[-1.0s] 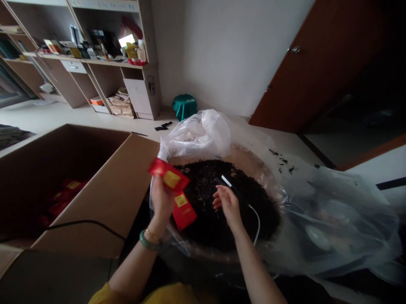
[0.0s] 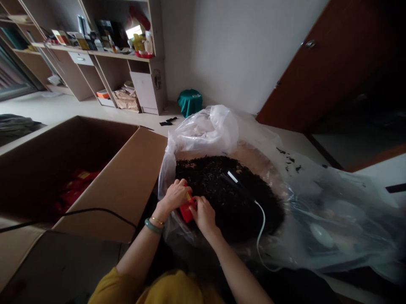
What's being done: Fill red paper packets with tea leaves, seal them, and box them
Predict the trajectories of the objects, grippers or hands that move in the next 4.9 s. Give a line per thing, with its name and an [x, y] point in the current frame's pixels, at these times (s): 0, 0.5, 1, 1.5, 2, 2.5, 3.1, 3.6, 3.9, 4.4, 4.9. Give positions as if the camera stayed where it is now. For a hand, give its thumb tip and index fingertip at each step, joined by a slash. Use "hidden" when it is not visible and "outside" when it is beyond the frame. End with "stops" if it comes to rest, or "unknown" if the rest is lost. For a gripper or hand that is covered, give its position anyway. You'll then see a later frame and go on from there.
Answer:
red paper packet with gold label: [187, 207] [189, 207] [190, 208] [189, 208] [188, 210] [189, 208] [209, 196] [212, 190] [213, 197] stops
right hand: [193, 206]/[191, 200] [199, 201]/[196, 200] [198, 214]/[194, 201] [193, 215]/[189, 208] [191, 217]/[186, 209] [201, 197]/[195, 198] [217, 189]/[215, 184] [221, 192]/[219, 193] [216, 202]/[211, 198] [220, 197]/[211, 197] [218, 199]/[211, 194]

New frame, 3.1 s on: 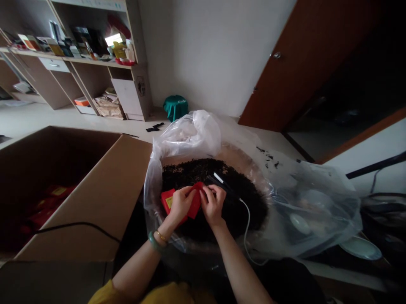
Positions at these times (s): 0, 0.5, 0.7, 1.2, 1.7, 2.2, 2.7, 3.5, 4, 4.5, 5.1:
red paper packet with gold label: [193, 200] [196, 194] [196, 201] [197, 203] [195, 201] [197, 199] [194, 194] [191, 185] stops
left hand: [195, 190]/[198, 192] [193, 195]/[194, 192] [193, 195]/[196, 194] [194, 192]/[198, 195] [191, 186]/[194, 190] [195, 206]/[205, 189] [195, 198]/[200, 186] [190, 190]/[193, 178] [192, 189]/[194, 176] stops
right hand: [202, 192]/[200, 187] [207, 194]/[205, 196] [201, 205]/[197, 202] [205, 200]/[197, 201] [203, 202]/[197, 197] [205, 192]/[192, 194] [207, 186]/[192, 191] [201, 206]/[199, 188] [206, 183]/[201, 172] [205, 182]/[196, 173] [195, 173]/[193, 168]

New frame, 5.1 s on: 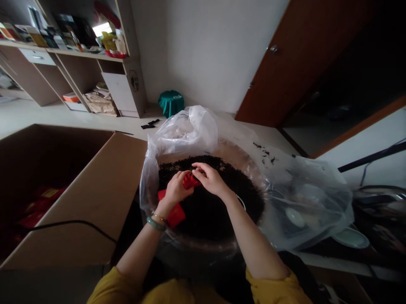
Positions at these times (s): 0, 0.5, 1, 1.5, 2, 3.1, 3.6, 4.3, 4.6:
red paper packet with gold label: [189, 181] [191, 179] [190, 178] [195, 183] [199, 186] [199, 189] [198, 194] [199, 198] [199, 199]
left hand: [190, 187]/[191, 173] [193, 184]/[195, 174] [194, 182]/[191, 167] [200, 193]/[200, 181] [204, 196]/[200, 188] [206, 197]/[200, 192] [202, 182]/[202, 182] [204, 187]/[200, 188] [208, 192]/[204, 192]
right hand: [192, 172]/[190, 166] [193, 183]/[189, 170] [210, 174]/[206, 166] [204, 174]/[201, 176] [198, 179]/[203, 186] [199, 186]/[199, 185] [202, 182]/[198, 176] [202, 183]/[202, 184] [202, 181]/[201, 183]

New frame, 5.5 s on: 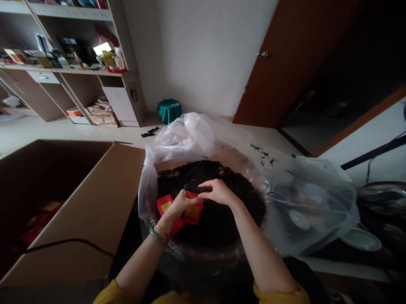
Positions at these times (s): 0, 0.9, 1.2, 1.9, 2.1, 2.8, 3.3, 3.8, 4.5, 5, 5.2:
black handheld heat sealer with white cord: [200, 189] [201, 189] [200, 189] [214, 181] [218, 187] [216, 189] stops
red paper packet with gold label: [193, 209] [192, 209] [193, 208] [190, 202] [191, 202] [197, 196] [183, 185] [162, 181] stops
red paper packet with gold label: [168, 210] [168, 210] [168, 210] [168, 210] [168, 210] [168, 210] [168, 210] [162, 218] [187, 200] [188, 202] [191, 193]
left hand: [204, 199]/[200, 197] [205, 201]/[200, 199] [204, 199]/[200, 198] [198, 188]/[195, 190] [193, 184]/[190, 192] [201, 196]/[199, 192] [185, 186]/[181, 181] [163, 185]/[164, 176] [194, 192]/[194, 200] [196, 197]/[195, 202] [195, 193]/[194, 190]
right hand: [198, 197]/[194, 189] [197, 194]/[195, 186] [198, 194]/[195, 186] [209, 185]/[210, 176] [214, 190]/[216, 180] [210, 176]/[206, 177] [167, 233]/[173, 214] [174, 226]/[171, 217] [202, 194]/[200, 183] [202, 192]/[200, 198] [204, 192]/[204, 193]

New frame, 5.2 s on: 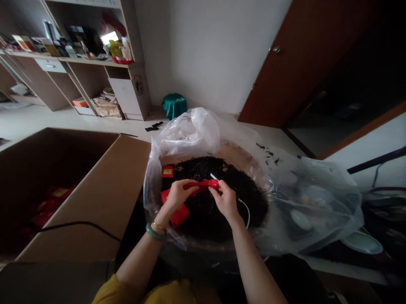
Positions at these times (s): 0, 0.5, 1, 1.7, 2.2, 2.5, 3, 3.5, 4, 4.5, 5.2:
red paper packet with gold label: [200, 185] [201, 195] [205, 193] [198, 190] [197, 188] [196, 188] [197, 183] [199, 182] [198, 183] [199, 184] [198, 187]
left hand: [200, 186]/[199, 184] [198, 183]/[201, 185] [205, 197]/[210, 183] [199, 196]/[197, 185] [199, 196]/[196, 184] [199, 195]/[195, 181] [202, 192]/[199, 178] [204, 191]/[200, 178] [201, 190]/[199, 178] [202, 191]/[200, 179] [204, 192]/[198, 177]
right hand: [209, 187]/[209, 188] [209, 187]/[202, 193] [215, 185]/[203, 187] [215, 188]/[210, 190] [207, 208]/[202, 189] [212, 195]/[207, 187] [210, 188]/[201, 178] [204, 182]/[200, 175] [201, 179]/[194, 170] [202, 188]/[196, 188] [204, 183]/[200, 178]

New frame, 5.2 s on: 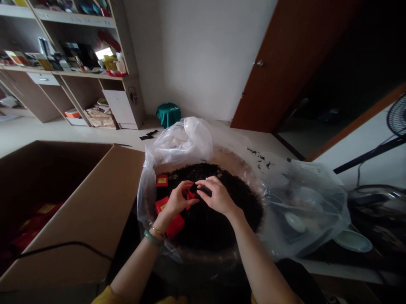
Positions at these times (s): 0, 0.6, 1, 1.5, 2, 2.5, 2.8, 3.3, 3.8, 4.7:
red paper packet with gold label: [190, 195] [193, 203] [196, 194] [196, 194] [195, 196] [196, 203] [196, 205] [197, 204] [197, 197] [198, 206]
left hand: [199, 200]/[192, 184] [197, 189]/[194, 194] [202, 201]/[195, 186] [201, 201]/[196, 196] [204, 202]/[201, 194] [207, 199]/[203, 196] [205, 196]/[203, 193] [199, 188]/[199, 193] [205, 202]/[199, 188] [198, 209]/[189, 204]
right hand: [198, 190]/[193, 186] [195, 197]/[196, 200] [202, 186]/[201, 188] [200, 190]/[200, 191] [197, 193]/[201, 201] [197, 194]/[201, 199] [201, 192]/[197, 190] [201, 188]/[202, 188] [206, 188]/[202, 188] [201, 207]/[204, 206]

